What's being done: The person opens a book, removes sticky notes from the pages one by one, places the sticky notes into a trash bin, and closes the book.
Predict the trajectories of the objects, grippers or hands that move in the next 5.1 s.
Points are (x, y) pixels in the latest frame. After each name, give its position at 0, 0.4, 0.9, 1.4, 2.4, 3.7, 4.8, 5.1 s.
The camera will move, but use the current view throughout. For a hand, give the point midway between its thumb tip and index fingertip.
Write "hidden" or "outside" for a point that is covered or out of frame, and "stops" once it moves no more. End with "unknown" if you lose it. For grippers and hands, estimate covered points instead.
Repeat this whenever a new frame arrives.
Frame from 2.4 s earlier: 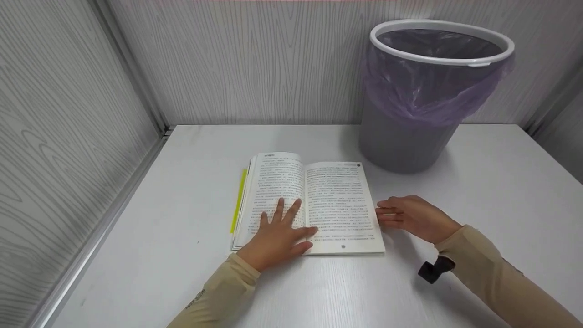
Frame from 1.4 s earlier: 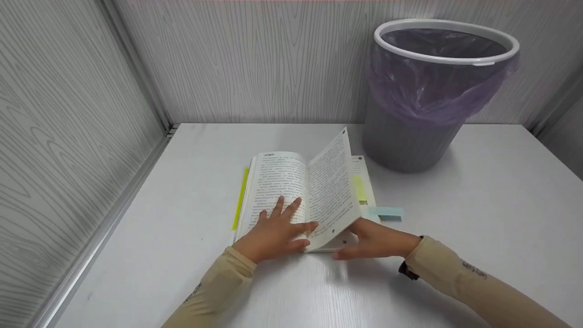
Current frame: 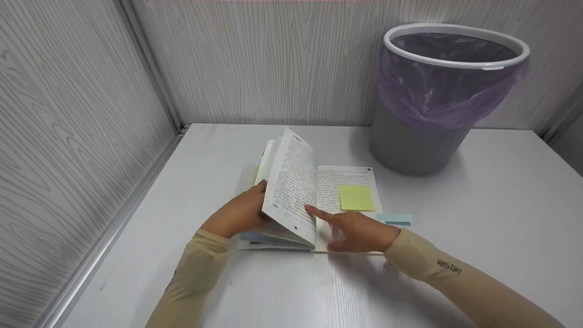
yellow square sticky note: (356, 198) (356, 198) (356, 198) (356, 198) (348, 187) (365, 183) (388, 175) (401, 172)
left hand: (278, 199) (255, 186) (308, 213) (319, 219) stops
right hand: (314, 224) (311, 224) (312, 231) (343, 229) (348, 188) (365, 181) (390, 172) (401, 168)

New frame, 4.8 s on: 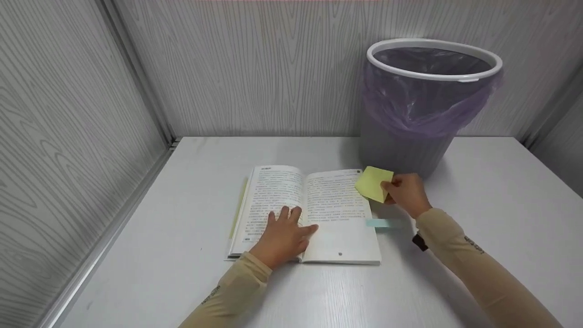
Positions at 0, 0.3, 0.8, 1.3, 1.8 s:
yellow square sticky note: (374, 184) (386, 180) (387, 179) (435, 120) hidden
right hand: (379, 181) (388, 176) (395, 177) (446, 119) unknown

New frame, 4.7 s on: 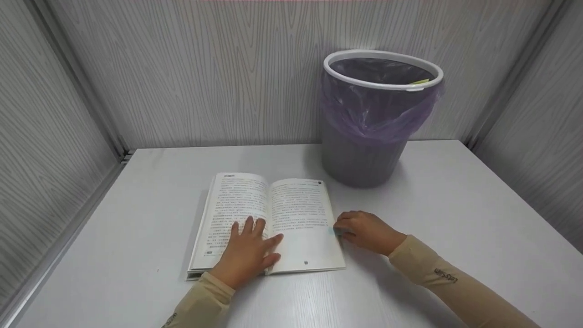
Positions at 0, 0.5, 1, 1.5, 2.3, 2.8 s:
light blue sticky strip: (341, 231) (336, 231) (336, 229) (339, 225) (351, 190) hidden
right hand: (334, 229) (335, 230) (335, 227) (337, 221) (351, 188) unknown

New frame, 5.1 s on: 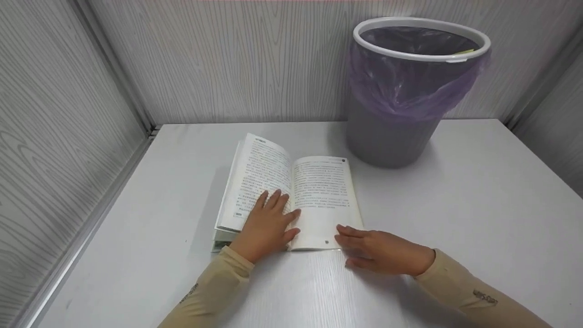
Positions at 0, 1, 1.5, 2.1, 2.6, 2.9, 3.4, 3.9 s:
left hand: (294, 214) (231, 195) (226, 191) (224, 188) (227, 188) (233, 184) (251, 189) unknown
right hand: (338, 246) (337, 246) (333, 239) (279, 210) (281, 207) stops

